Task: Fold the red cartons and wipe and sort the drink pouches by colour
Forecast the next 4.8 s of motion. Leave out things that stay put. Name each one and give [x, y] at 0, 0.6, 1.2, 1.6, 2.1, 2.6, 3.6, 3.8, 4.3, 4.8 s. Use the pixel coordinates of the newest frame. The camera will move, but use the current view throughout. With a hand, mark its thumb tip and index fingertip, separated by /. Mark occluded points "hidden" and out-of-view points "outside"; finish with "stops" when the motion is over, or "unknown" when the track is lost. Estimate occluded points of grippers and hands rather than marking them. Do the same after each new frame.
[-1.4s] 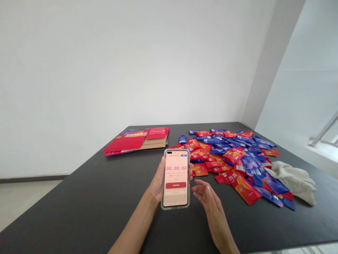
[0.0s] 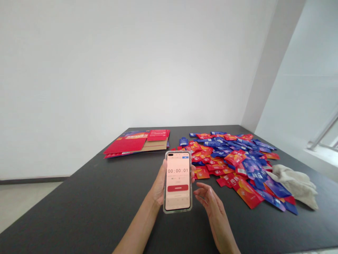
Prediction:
smartphone in clear case: [178, 181] [173, 180] [149, 175] [184, 192] hidden hidden hidden hidden hidden hidden
red printed carton: [139, 141] [139, 141] [139, 141] [139, 141] [139, 141] [139, 141] [139, 141] [139, 141] [139, 143] [152, 151]
left hand: [169, 157]/[190, 163] [165, 158]/[184, 161] [145, 158]/[160, 161] [172, 166]/[195, 170] outside [190, 181]/[188, 167] [128, 148]/[118, 145] [131, 153]/[118, 147] [130, 154]/[117, 148] [126, 173]/[123, 154]
right hand: [210, 191]/[198, 186] [211, 191]/[199, 186] [215, 190]/[203, 187] [231, 191]/[216, 186] [271, 203]/[252, 196] [230, 186]/[226, 181] [167, 145]/[168, 144] [163, 146]/[165, 146] unknown

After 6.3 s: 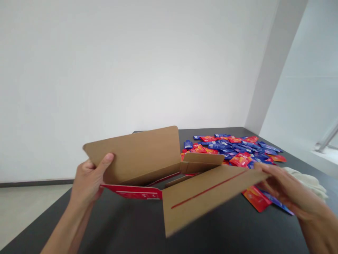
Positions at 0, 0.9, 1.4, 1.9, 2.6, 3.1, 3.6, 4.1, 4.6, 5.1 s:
red printed carton: [169, 180] [174, 178] [175, 180] [176, 163] [170, 163] [170, 165] [160, 172] [161, 161] [161, 172] [158, 182]
left hand: [115, 154]/[114, 151] [144, 145]/[138, 139] unknown
right hand: [258, 164]/[254, 175] [221, 145]/[204, 150] [215, 154]/[203, 153] [210, 161]/[196, 156] [192, 170]/[188, 154] [200, 167]/[194, 151] [207, 167]/[202, 154] [208, 188]/[206, 166] [200, 169]/[196, 166] [200, 176]/[200, 162]

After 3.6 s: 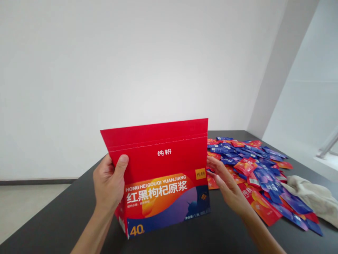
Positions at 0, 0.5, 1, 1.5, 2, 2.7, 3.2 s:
red printed carton: [161, 180] [163, 168] [162, 179] [158, 190] [157, 188] [158, 187] [162, 189]
left hand: [127, 156]/[127, 152] [134, 132]/[134, 132] [148, 136]/[151, 136] [153, 153]/[155, 156] [149, 155]/[149, 155] stops
right hand: [214, 176]/[208, 160] [215, 201]/[213, 174] [205, 178]/[201, 173] [204, 184]/[204, 169] [187, 199]/[180, 194] [177, 196]/[178, 182] [165, 195]/[169, 179]

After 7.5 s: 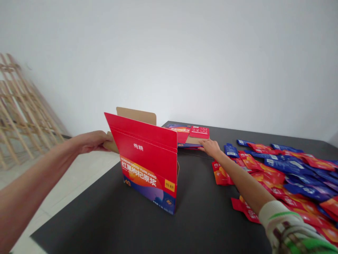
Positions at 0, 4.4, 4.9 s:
red printed carton: [145, 162] [235, 115] [236, 117]
left hand: [124, 139]/[124, 141] [169, 144]/[166, 138] unknown
right hand: [200, 149]/[201, 144] [256, 116]/[257, 118] [251, 119]/[260, 119]

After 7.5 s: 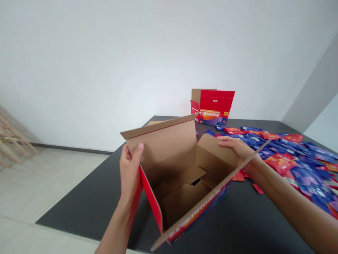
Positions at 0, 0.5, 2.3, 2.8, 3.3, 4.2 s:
red printed carton: [185, 180] [190, 176] [190, 175] [189, 168] [194, 153] [211, 113]
left hand: [144, 145]/[140, 139] [141, 187]/[133, 159] [147, 198]/[142, 172] [153, 189]/[157, 185] [155, 164]/[164, 157] [197, 112]/[196, 109]
right hand: [218, 143]/[216, 140] [241, 144]/[228, 154] [230, 194]/[222, 189] [228, 202]/[230, 194] [234, 173]/[215, 155] [223, 122]/[220, 118]

